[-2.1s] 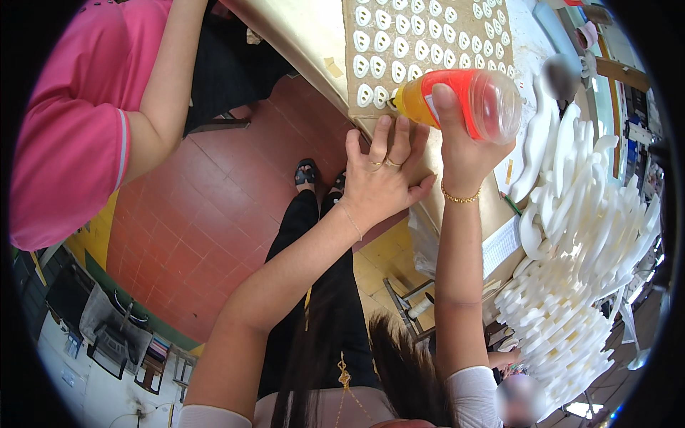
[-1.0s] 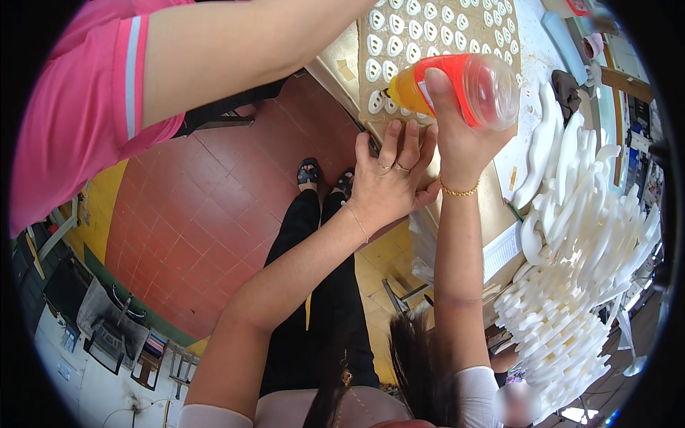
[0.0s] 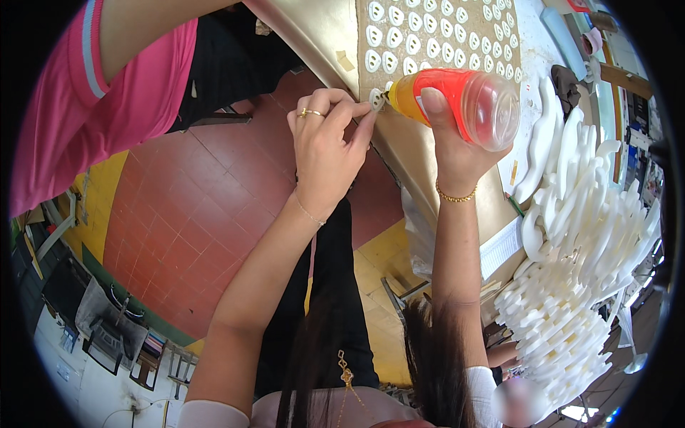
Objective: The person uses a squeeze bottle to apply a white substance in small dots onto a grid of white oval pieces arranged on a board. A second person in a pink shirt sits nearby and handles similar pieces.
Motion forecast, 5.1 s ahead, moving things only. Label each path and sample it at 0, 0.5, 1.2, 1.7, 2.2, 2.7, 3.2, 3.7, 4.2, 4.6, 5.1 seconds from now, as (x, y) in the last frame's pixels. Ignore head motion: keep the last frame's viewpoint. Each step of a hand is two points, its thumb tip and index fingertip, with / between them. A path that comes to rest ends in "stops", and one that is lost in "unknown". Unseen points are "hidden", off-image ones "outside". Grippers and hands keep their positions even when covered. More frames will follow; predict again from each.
squeeze bottle with red label: (454, 103) (444, 123) (437, 115) (457, 79) (432, 76) (457, 104) (467, 43) (451, 31) (435, 64) (472, 36) (463, 31)
left hand: (370, 118)/(367, 109) (369, 117)/(365, 110) (364, 97)/(357, 98) (364, 99)/(356, 100) (363, 100)/(358, 99) (362, 101)/(357, 98) (364, 83)/(345, 84) (366, 82)/(345, 85) (364, 82)/(344, 88) (363, 84)/(339, 92) (362, 85)/(335, 93)
right hand: (409, 90)/(451, 81) (391, 117)/(447, 101) (383, 113)/(438, 88) (426, 60)/(465, 51) (385, 67)/(430, 48) (422, 95)/(469, 72) (444, 21)/(467, 15) (414, 18)/(444, 9) (382, 56)/(424, 39) (429, 14)/(469, 11) (426, 13)/(456, 9)

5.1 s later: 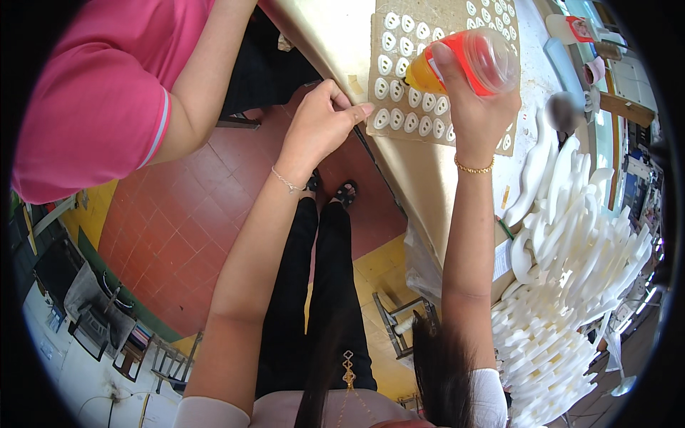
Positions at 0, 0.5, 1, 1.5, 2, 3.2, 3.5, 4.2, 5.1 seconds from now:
squeeze bottle with red label: (462, 64) (455, 96) (449, 69) (431, 68) (503, 73) (474, 109) (467, 112) (512, 92) (488, 113)
right hand: (430, 48)/(458, 43) (418, 85)/(453, 75) (411, 54)/(447, 45) (388, 64)/(423, 43) (516, 52)/(513, 48) (444, 94)/(476, 87) (429, 99)/(466, 89) (515, 71)/(524, 71) (465, 96)/(494, 89)

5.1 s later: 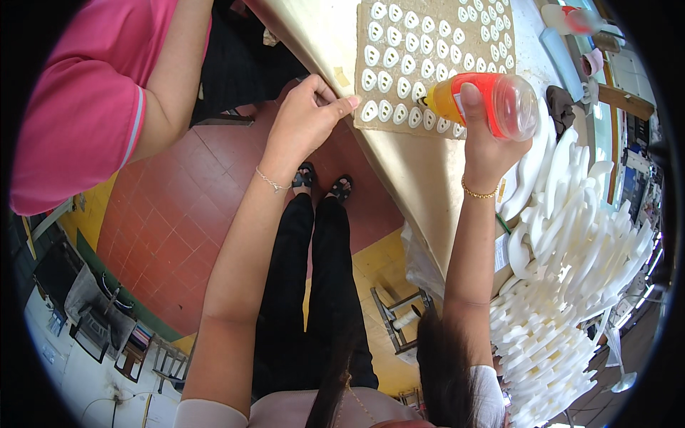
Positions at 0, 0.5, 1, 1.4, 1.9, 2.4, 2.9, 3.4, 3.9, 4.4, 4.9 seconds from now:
squeeze bottle with red label: (481, 103) (472, 91) (500, 89) (500, 91) (491, 111) (485, 98) (499, 98) (515, 100) (532, 92) (518, 76) (510, 97)
right hand: (456, 85)/(487, 79) (431, 77)/(476, 70) (486, 66)/(508, 66) (476, 70)/(505, 68) (467, 93)/(497, 90) (449, 80)/(490, 75) (474, 78)/(504, 76) (499, 76)/(522, 78) (549, 77)/(546, 76) (505, 56)/(521, 59) (487, 76)/(513, 78)

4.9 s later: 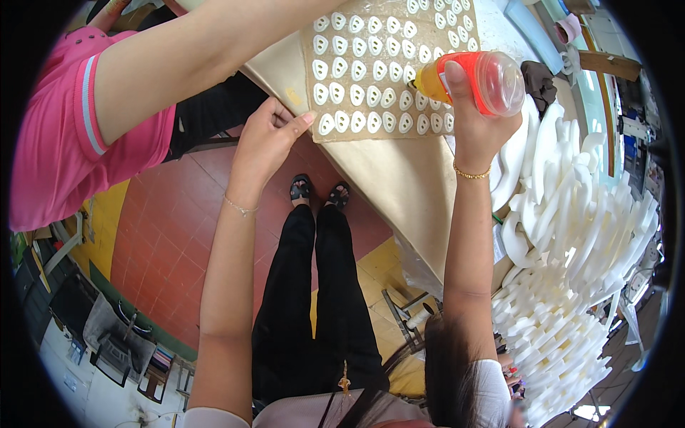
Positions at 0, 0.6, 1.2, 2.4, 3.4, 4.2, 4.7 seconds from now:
squeeze bottle with red label: (469, 82) (464, 59) (462, 66) (440, 44) (423, 64) (426, 51) (396, 58)
right hand: (438, 65)/(470, 61) (432, 40)/(467, 37) (438, 48)/(467, 44) (418, 25)/(441, 23) (377, 56)/(417, 40) (394, 36)/(424, 29) (349, 61)/(383, 39)

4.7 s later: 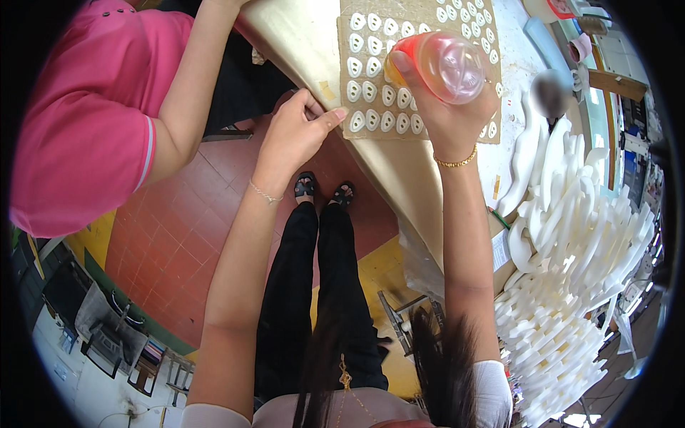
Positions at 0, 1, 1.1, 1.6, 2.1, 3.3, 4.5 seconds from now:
squeeze bottle with red label: (435, 65) (435, 60) (430, 62) (421, 40) (414, 27) (400, 33) (420, 15)
left hand: (344, 111)/(324, 118) (345, 112)/(326, 118) (344, 112)/(325, 119) (346, 112)/(326, 116) (345, 114)/(329, 115) (347, 112)/(329, 114) (345, 115)/(343, 57)
right hand: (390, 62)/(424, 46) (403, 45)/(431, 39) (391, 52)/(421, 43) (376, 37)/(417, 20) (378, 14)/(405, 7) (360, 26)/(404, 11) (382, 3)/(411, 1)

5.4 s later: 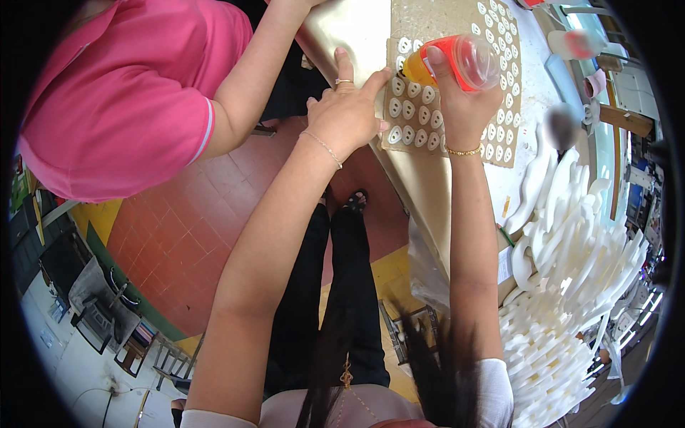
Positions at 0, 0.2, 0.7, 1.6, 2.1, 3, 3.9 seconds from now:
squeeze bottle with red label: (451, 63) (440, 54) (513, 55) (473, 52) (464, 71) (493, 58) (487, 75)
right hand: (424, 49)/(447, 47) (405, 45)/(435, 37) (537, 47)/(520, 36) (450, 37)/(469, 35) (432, 59)/(454, 56) (481, 41)/(494, 40) (465, 59)/(487, 58)

